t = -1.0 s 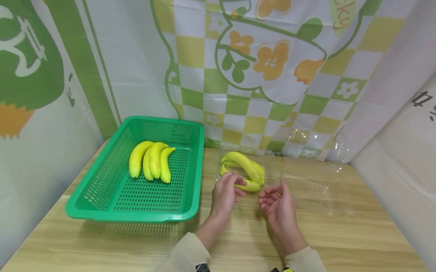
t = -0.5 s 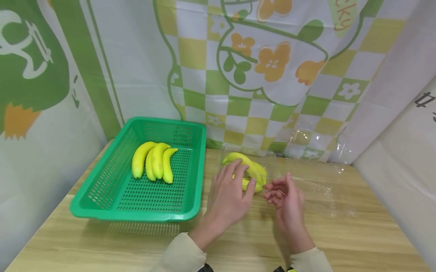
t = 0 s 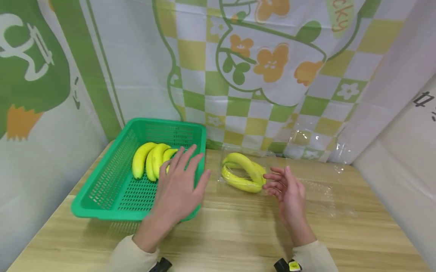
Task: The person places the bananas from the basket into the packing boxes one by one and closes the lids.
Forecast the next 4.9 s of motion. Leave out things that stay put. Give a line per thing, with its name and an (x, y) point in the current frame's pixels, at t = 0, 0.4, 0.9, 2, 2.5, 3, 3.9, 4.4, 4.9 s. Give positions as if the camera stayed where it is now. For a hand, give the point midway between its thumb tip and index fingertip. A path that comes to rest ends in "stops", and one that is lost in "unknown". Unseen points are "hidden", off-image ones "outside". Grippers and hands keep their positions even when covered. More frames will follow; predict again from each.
left hand: (200, 162) (140, 159) (114, 159) (113, 163) stops
right hand: (271, 166) (266, 158) (254, 146) (210, 123) (195, 116) (176, 110) (160, 117) (159, 131) (159, 142)

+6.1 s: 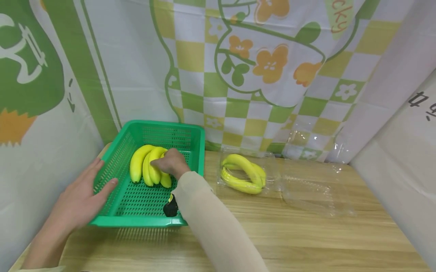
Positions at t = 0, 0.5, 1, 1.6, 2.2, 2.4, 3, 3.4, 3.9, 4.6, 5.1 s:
pair of yellow bananas: (151, 165) (151, 165) (152, 165) (156, 163) (159, 162) (160, 161) (160, 153) (160, 148) (158, 138) (163, 137) (163, 138)
right hand: (156, 161) (153, 163) (152, 164) (157, 162) (160, 158) (160, 156) (159, 140) (156, 134) (153, 129) (157, 126) (157, 126)

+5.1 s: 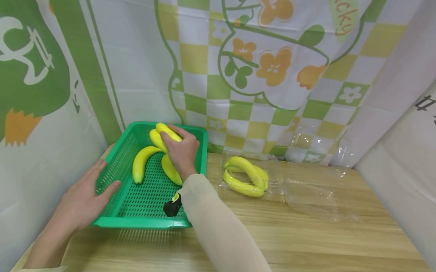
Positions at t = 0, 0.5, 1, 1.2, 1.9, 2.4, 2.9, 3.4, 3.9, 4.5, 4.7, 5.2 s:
pair of yellow bananas: (166, 140) (165, 141) (164, 142) (164, 141) (165, 138) (180, 134) (200, 136) (223, 141) (246, 151) (273, 158) (282, 161) (291, 160)
right hand: (160, 128) (159, 129) (159, 129) (159, 129) (161, 126) (174, 123) (196, 125) (220, 130) (243, 140) (270, 149) (278, 151) (289, 151)

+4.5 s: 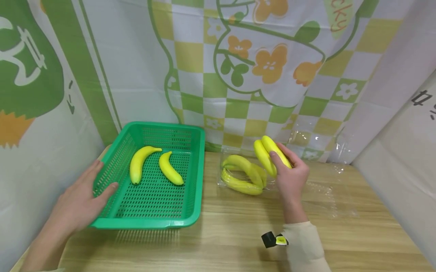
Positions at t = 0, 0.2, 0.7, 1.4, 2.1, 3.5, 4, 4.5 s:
pair of yellow bananas: (270, 156) (279, 159) (289, 158) (301, 160) (308, 164) (307, 180) (306, 185) (304, 187)
right hand: (267, 147) (276, 149) (287, 149) (299, 150) (305, 153) (301, 166) (298, 170) (296, 173)

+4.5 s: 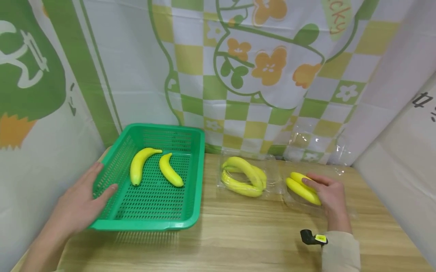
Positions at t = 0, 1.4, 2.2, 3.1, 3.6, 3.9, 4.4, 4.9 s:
right hand: (296, 175) (296, 184) (301, 171) (302, 163) (300, 163) (299, 162) (296, 160) (285, 159)

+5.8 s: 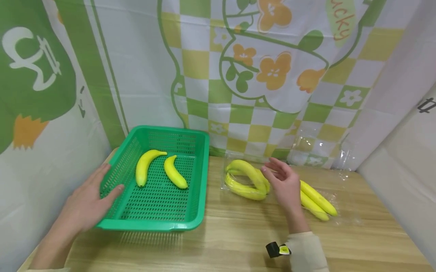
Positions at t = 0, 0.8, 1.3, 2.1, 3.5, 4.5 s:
right hand: (258, 162) (227, 154) (204, 143) (175, 129) (161, 128) (166, 142)

